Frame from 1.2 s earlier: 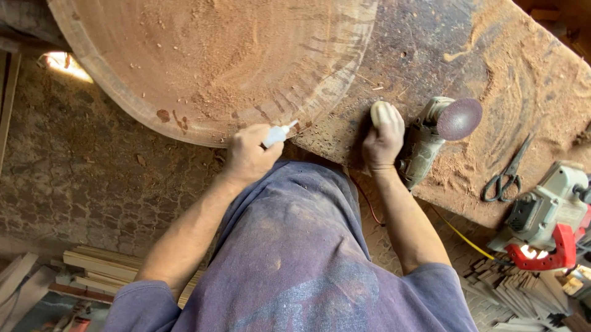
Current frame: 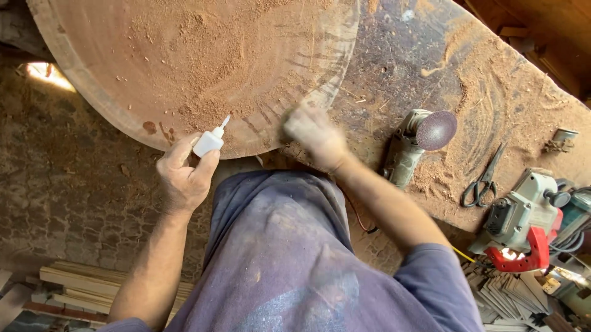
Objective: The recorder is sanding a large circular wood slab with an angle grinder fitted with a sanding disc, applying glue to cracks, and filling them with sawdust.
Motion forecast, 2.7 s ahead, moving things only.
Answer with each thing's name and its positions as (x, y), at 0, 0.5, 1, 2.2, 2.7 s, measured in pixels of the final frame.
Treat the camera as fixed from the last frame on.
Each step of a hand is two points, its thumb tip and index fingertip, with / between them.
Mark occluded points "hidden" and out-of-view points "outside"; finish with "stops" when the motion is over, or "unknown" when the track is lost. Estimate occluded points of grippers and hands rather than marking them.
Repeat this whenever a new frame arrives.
small white glue bottle: (210, 142) (236, 128) (311, 100) (319, 106) (314, 108)
round yellowish sanding disc: (294, 127) (293, 123) (359, 115) (354, 117) (352, 119)
left hand: (216, 147)/(206, 137) (239, 136)/(234, 125) (315, 107)/(303, 106) (319, 112)/(311, 113) (313, 113)/(308, 111)
right hand: (301, 117)/(289, 111) (303, 115)/(305, 121) (348, 126)/(356, 108) (341, 126)/(354, 106) (339, 128)/(354, 108)

